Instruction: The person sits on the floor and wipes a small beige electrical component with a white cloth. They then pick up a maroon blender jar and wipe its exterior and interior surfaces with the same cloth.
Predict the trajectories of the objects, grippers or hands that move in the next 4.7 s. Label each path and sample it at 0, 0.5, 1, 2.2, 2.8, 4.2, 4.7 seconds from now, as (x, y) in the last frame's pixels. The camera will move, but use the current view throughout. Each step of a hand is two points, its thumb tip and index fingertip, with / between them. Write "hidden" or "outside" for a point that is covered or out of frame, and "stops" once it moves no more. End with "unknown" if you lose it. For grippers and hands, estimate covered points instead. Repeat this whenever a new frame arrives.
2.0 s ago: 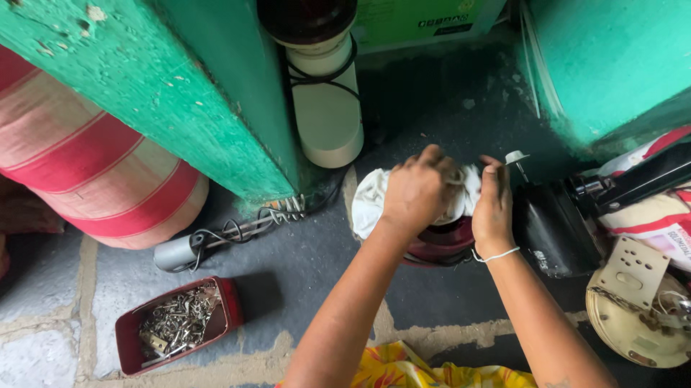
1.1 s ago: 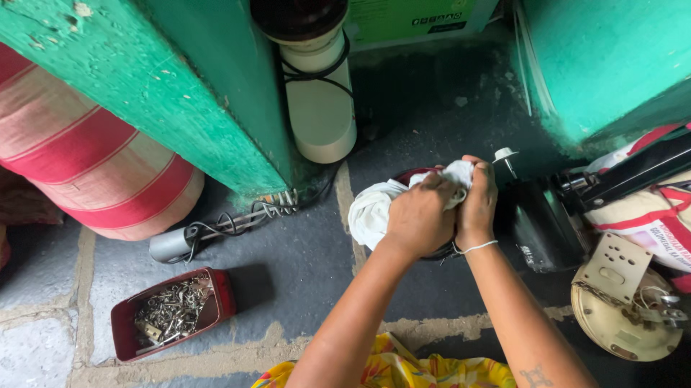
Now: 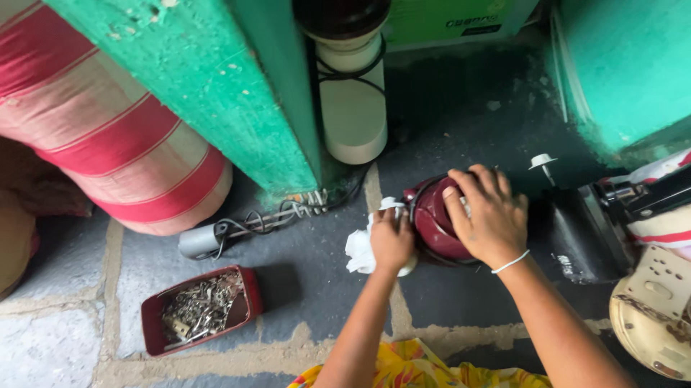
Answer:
white cloth: (373, 242) (394, 248) (385, 204) (389, 234) (389, 237) (403, 199) (418, 211)
maroon blender base: (448, 219) (447, 225) (435, 213) (453, 230) (460, 230) (452, 207) (465, 223)
black power cord with white plug: (421, 237) (429, 236) (425, 242) (427, 241) (425, 237) (426, 222) (435, 232)
left hand: (404, 212)/(393, 206) (419, 224)/(417, 214) (415, 180)/(427, 175) (418, 206)/(422, 202) (409, 218)/(408, 211) (440, 169)/(431, 175) (408, 182)/(428, 170)
right hand: (447, 194)/(455, 172) (478, 183)/(468, 174) (472, 187)/(464, 177) (477, 184)/(468, 177) stops

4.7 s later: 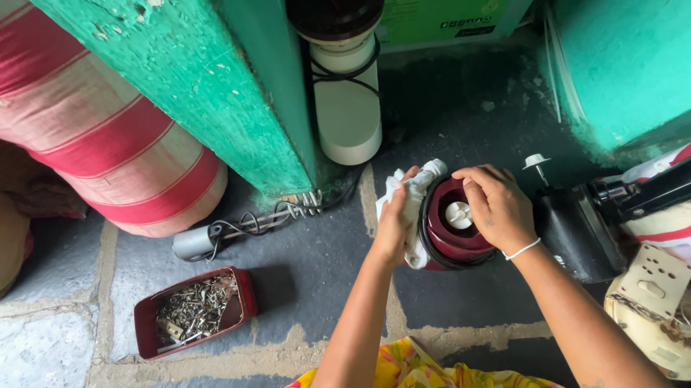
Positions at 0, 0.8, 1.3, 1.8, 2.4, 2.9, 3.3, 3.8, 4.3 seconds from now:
white cloth: (410, 210) (370, 225) (461, 263) (515, 229) (485, 200) (473, 214) (444, 216) (401, 247) (450, 167)
maroon blender base: (453, 223) (447, 215) (447, 215) (450, 219) (445, 210) (434, 214) (424, 207) (425, 193) (423, 199)
black power cord with white plug: (425, 232) (541, 250) (532, 155) stops
left hand: (399, 182)/(420, 169) (317, 214)/(355, 191) (413, 226)/(438, 212) (441, 223)/(428, 189) (488, 215)/(481, 171) (464, 192)/(454, 157) (444, 171)/(440, 151) (401, 133)/(414, 132) (434, 173)/(425, 140)
right hand: (468, 179)/(458, 177) (573, 221)/(570, 212) (465, 276)/(484, 227) (487, 241)/(516, 224) (493, 206)/(502, 183) (459, 234)/(483, 215) (406, 244)/(423, 220) (402, 271)/(383, 260) (439, 153)/(440, 140)

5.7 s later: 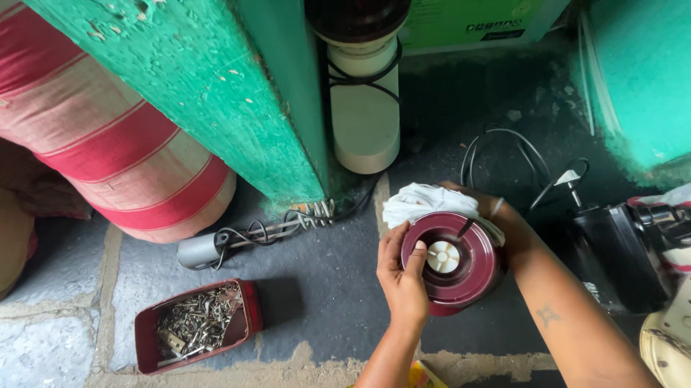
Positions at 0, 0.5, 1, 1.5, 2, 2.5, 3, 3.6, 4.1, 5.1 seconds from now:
white cloth: (434, 205) (514, 260) (349, 224) (448, 243) (418, 308) (422, 292) (394, 267) (371, 266) (373, 277) (422, 262)
maroon blender base: (450, 262) (450, 263) (470, 273) (490, 265) (474, 260) (481, 247) (474, 261) (473, 261) (473, 262) (495, 267)
left hand: (419, 245)/(409, 224) (428, 241)/(418, 221) (347, 232)/(350, 218) (471, 281)/(479, 239) (439, 275)/(419, 275) (509, 324)/(510, 291) (374, 233)/(365, 228) (360, 258)/(369, 293) (352, 243)/(339, 227) (497, 273)/(492, 247)
right hand: (439, 193)/(429, 187) (526, 257)/(529, 232) (534, 211)/(533, 187) (516, 192)/(501, 193) (520, 183)/(503, 194) (521, 183)/(501, 196) (529, 182)/(499, 192) (524, 183)/(500, 194) stops

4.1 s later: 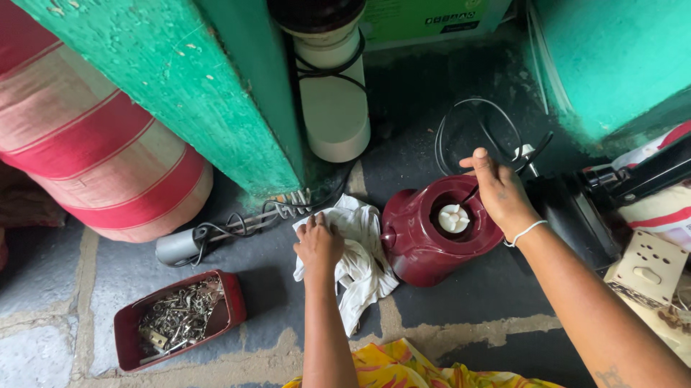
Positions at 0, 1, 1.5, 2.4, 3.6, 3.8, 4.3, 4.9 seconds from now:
white cloth: (354, 257) (391, 225) (384, 225) (376, 224) (403, 236) (400, 236) (390, 237) (389, 258)
maroon blender base: (443, 228) (462, 231) (463, 225) (452, 226) (456, 208) (452, 208) (460, 220) (443, 226)
left hand: (332, 225)/(320, 212) (458, 228)/(454, 207) (462, 219)/(448, 191) (425, 233)/(419, 216) (503, 271)/(491, 233) (506, 262)/(494, 224) (500, 250)/(446, 197) (472, 303)/(473, 289)
right hand: (480, 150)/(463, 166) (479, 152)/(463, 167) (480, 153)/(464, 167) (485, 150)/(462, 164) (518, 147)/(478, 142) (516, 148)/(479, 143) (514, 150)/(478, 144) (502, 153)/(474, 150)

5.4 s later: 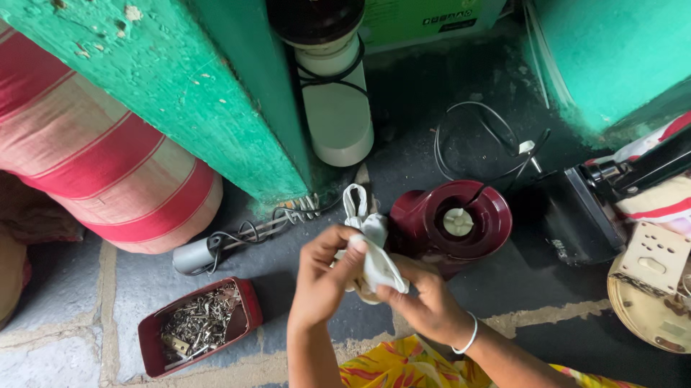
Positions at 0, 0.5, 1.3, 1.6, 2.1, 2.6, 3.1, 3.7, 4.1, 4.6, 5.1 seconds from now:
white cloth: (369, 250) (403, 237) (366, 236) (344, 263) (520, 283) (508, 286) (488, 280) (479, 278) (494, 269) (477, 257) (482, 252)
maroon blender base: (451, 226) (451, 226) (451, 226) (451, 226) (451, 226) (429, 229) (421, 229) (430, 234) (427, 234) (410, 237) (410, 237)
left hand: (363, 244)/(364, 244) (405, 268)/(396, 259) (323, 240)/(329, 237) (355, 265)/(364, 254) (529, 354)/(521, 313) (445, 274)/(406, 196) (477, 269)/(425, 195) (472, 267)/(413, 194) (472, 274)/(416, 194) (395, 210)/(395, 223) (425, 234)/(411, 192)
right hand: (378, 289)/(369, 266) (458, 198)/(443, 199) (456, 187)/(461, 186) (369, 309)/(339, 242) (551, 201)/(513, 174) (512, 244)/(493, 231) (475, 272)/(497, 259) (454, 251)/(454, 256) (504, 217)/(514, 247) (468, 222)/(456, 230) (514, 198)/(490, 205)

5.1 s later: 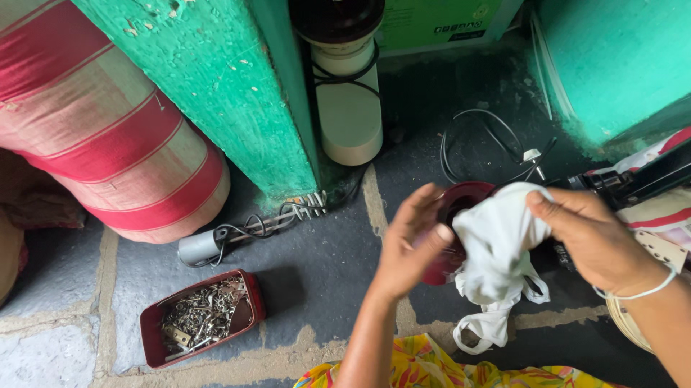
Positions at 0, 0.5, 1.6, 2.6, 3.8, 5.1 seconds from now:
white cloth: (499, 253) (427, 262) (372, 248) (378, 252) (376, 250) (349, 240)
maroon blender base: (453, 228) (453, 228) (506, 240) (503, 231) (501, 245) (472, 242)
left hand: (447, 231)/(432, 190) (365, 243)/(358, 219) (486, 235)/(444, 210) (526, 273)/(469, 241) (479, 221)/(440, 220) (374, 253)/(367, 258)
right hand: (535, 201)/(509, 207) (562, 183)/(532, 189) (474, 168)/(468, 177) (477, 163)/(467, 174) (494, 159)/(494, 146) (491, 159)/(488, 152)

